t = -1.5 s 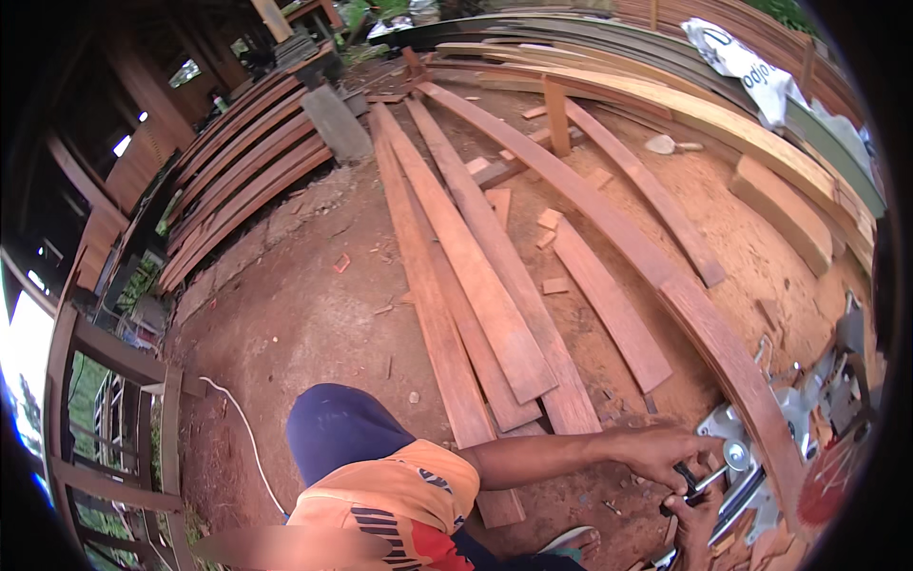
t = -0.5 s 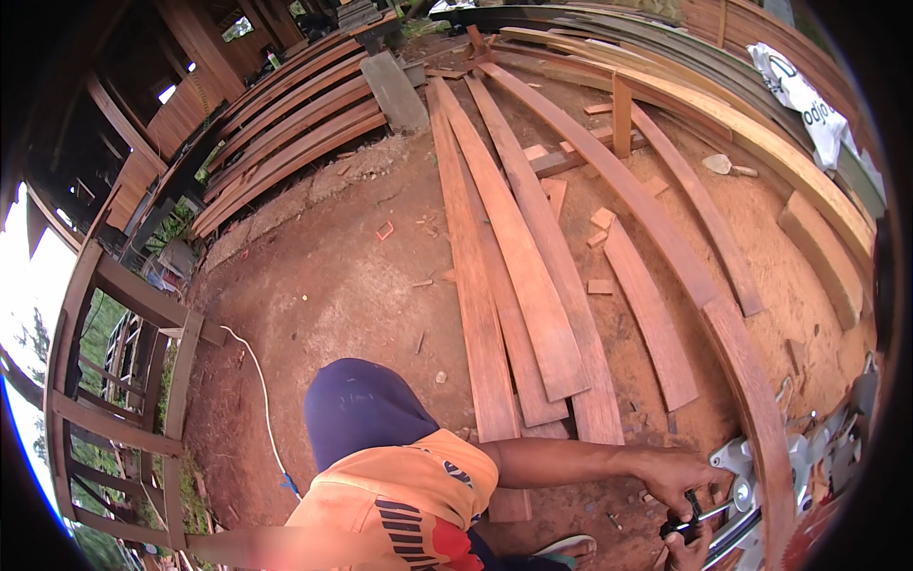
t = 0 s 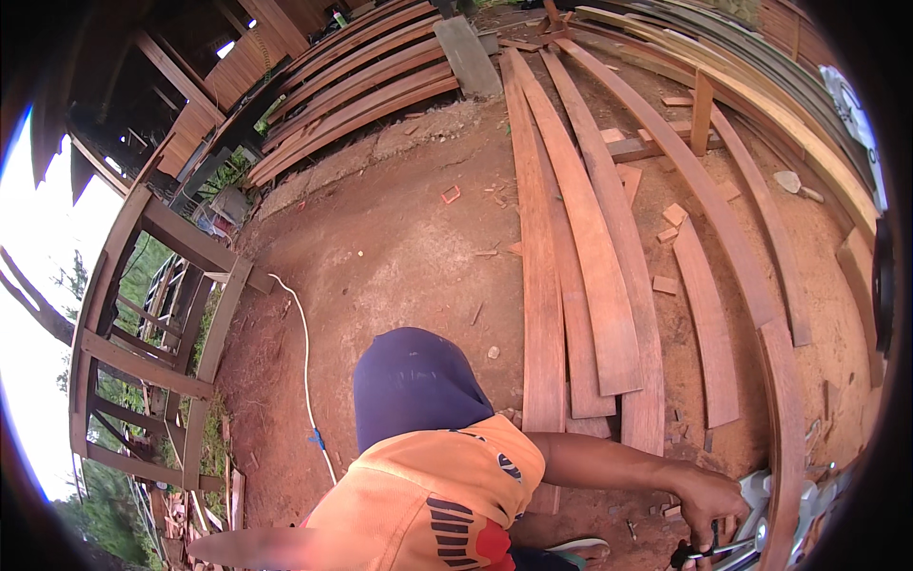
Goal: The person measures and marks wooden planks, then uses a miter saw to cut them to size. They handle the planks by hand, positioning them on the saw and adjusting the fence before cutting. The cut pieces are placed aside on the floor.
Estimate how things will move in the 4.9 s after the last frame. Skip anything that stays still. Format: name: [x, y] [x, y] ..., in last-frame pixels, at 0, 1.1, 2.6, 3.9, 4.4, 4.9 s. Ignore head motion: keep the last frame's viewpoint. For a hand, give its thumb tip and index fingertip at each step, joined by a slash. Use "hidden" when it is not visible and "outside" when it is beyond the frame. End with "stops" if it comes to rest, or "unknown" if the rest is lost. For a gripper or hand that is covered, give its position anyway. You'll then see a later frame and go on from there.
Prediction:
hold-down clamp with black knob: [709, 551] hidden [698, 523] [760, 472] [828, 457] [826, 446]
left hand: [691, 550]/[724, 530] [716, 557]/[724, 546] [688, 529]/[702, 519] [762, 467]/[774, 462] [800, 495]/[830, 445] [812, 469]/[812, 458]
right hand: [682, 560]/[692, 545] outside/[704, 570] [679, 535]/[679, 529] [746, 503]/[756, 492] unknown

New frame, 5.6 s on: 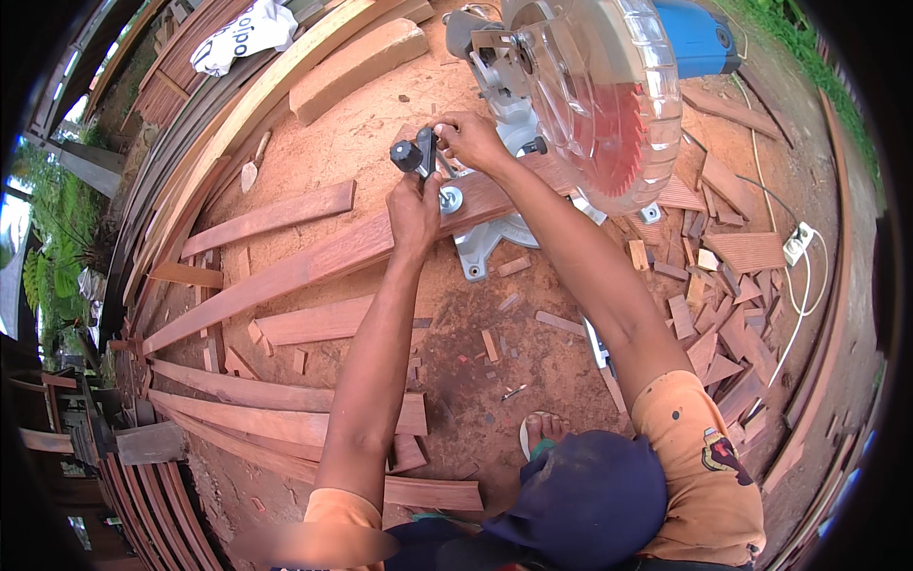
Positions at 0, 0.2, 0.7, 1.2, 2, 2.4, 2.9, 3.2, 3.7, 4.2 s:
left hand: [435, 175]/[431, 183] [423, 169]/[422, 172] [414, 182]/[414, 172] [436, 187]/[432, 200] [430, 191]/[431, 198] [434, 191]/[429, 198] [434, 194]/[425, 202] [436, 191]/[429, 202] [436, 192]/[428, 200] [431, 199]/[421, 181]
right hand: [435, 128]/[430, 131] [438, 128]/[435, 129] [443, 138]/[439, 138] [447, 142]/[441, 142] [451, 145]/[454, 148] [452, 146]/[453, 157] [446, 143]/[460, 146] [453, 137]/[465, 157] [448, 145]/[459, 144] [453, 144]/[462, 149]

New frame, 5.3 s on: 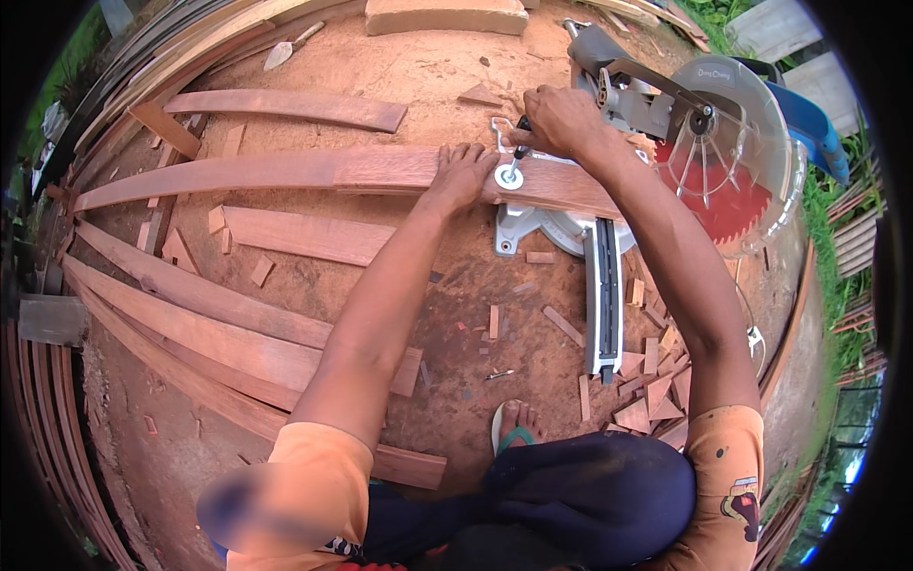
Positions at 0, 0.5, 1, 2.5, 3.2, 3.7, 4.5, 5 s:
long reddish wooden plank: [354, 168] [375, 169] [376, 169] [377, 163] [357, 169] [347, 169] [387, 161] [367, 165]
miter saw with red blade and blue handle: [716, 150] [716, 150] [693, 228] [679, 233] [723, 140] stops
left hand: [495, 203]/[498, 156] [499, 205]/[503, 158] [490, 202]/[494, 155] [488, 205]/[490, 158] [516, 196]/[527, 163] [510, 208]/[513, 154] [507, 214]/[502, 162] [517, 216]/[508, 156]

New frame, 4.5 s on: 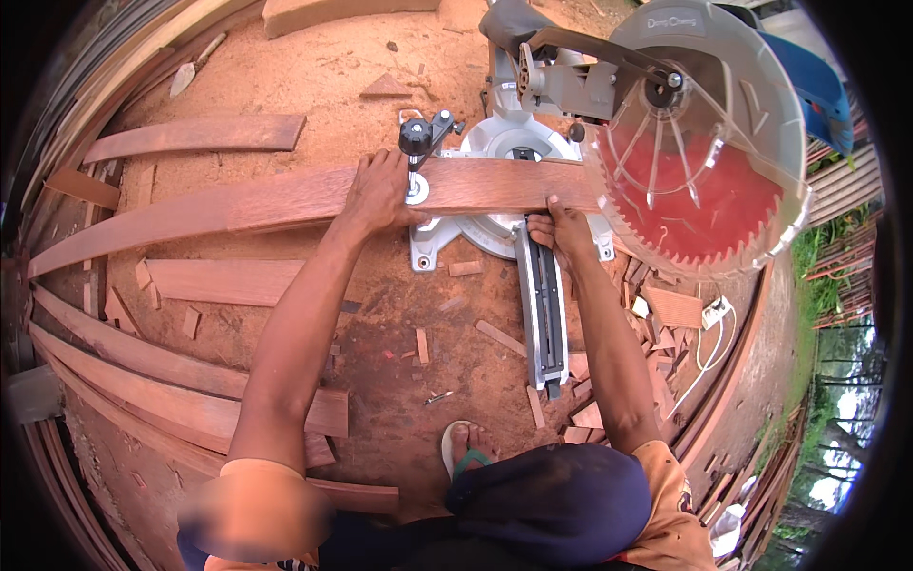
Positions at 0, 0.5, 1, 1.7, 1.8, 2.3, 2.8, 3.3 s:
hold-down clamp with black knob: [421, 143] [421, 143] [429, 147] [455, 133] [430, 135] [462, 134] [448, 140] [447, 142]
long reddish wooden plank: [264, 203] [260, 203] [276, 194] [308, 166] [315, 160] [352, 155] [319, 179] [309, 188]
left hand: [420, 220]/[406, 162] [431, 221]/[414, 153] [444, 217]/[428, 153] [455, 195]/[442, 146] [451, 166]/[445, 147] [468, 158]/[467, 149] [457, 207]/[443, 150] [458, 213]/[443, 155]
right hand: [551, 193]/[537, 208] [525, 207]/[524, 234] [430, 145]/[431, 127] [441, 114]/[482, 102] [439, 138]/[421, 104] [501, 137]/[463, 112] [480, 149]/[461, 120] [482, 154]/[459, 112]

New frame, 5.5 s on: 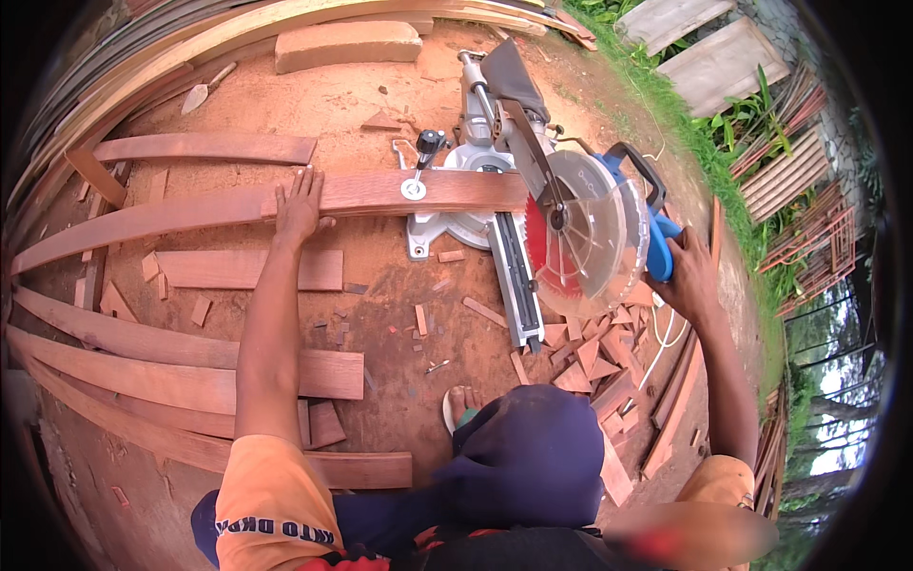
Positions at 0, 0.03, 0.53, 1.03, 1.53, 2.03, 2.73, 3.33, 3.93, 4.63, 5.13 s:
miter saw with red blade and blue handle: [578, 228] [575, 233] [563, 253] [561, 253] [557, 247] [553, 229] [551, 216] [547, 204] [542, 191] [537, 172] [537, 154]
left hand: [329, 224]/[318, 171] [327, 225]/[317, 171] [311, 221]/[297, 172] [307, 219]/[297, 170] unknown
right hand: [651, 275]/[664, 234] [646, 288]/[658, 249] [620, 317]/[626, 292] [624, 316]/[629, 302] [624, 309]/[627, 294] [616, 290]/[617, 260] [614, 276]/[614, 244] [607, 259]/[613, 242] [606, 243]/[608, 227] [597, 217]/[599, 202] [612, 202]/[619, 164]

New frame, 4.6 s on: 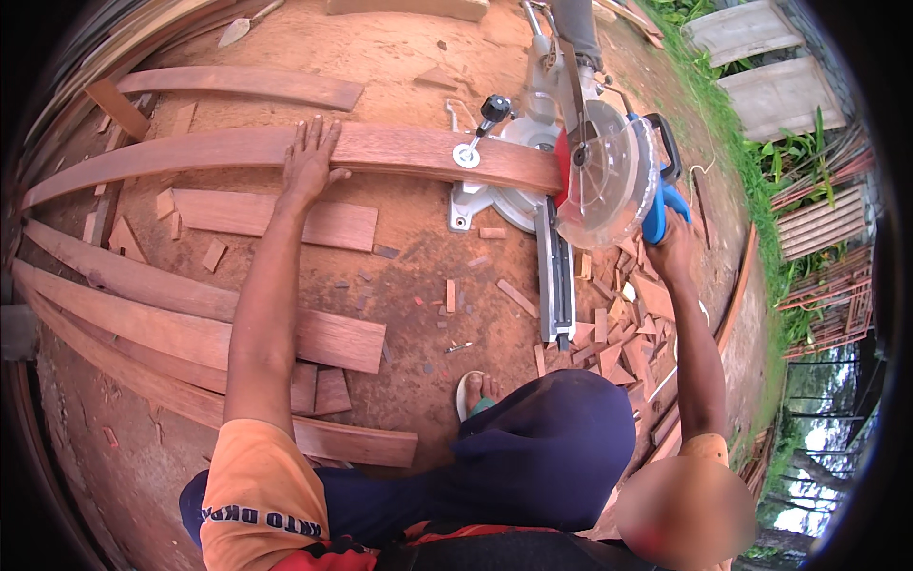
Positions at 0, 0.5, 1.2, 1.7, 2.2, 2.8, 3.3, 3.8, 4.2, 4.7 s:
long reddish wooden plank: [290, 146] [291, 146] [323, 144] stops
miter saw with red blade and blue handle: [599, 168] [604, 151] [638, 82] [638, 82] hidden hidden hidden hidden hidden hidden
left hand: [344, 174]/[338, 121] [341, 176]/[338, 122] [337, 223]/[310, 181] [382, 264]/[379, 198] [462, 445]/[471, 395] [444, 421]/[452, 370] [438, 416]/[442, 368] [413, 416]/[414, 370] [407, 418]/[406, 371] [420, 426]/[418, 378]
right hand: [649, 228]/[654, 213] [668, 217]/[684, 181] [598, 202]/[579, 209] [630, 249]/[617, 253] [496, 190]/[494, 160] [392, 204]/[392, 176] [386, 201]/[386, 174] [380, 193]/[377, 169] [380, 184]/[376, 161] [439, 125]/[435, 107]

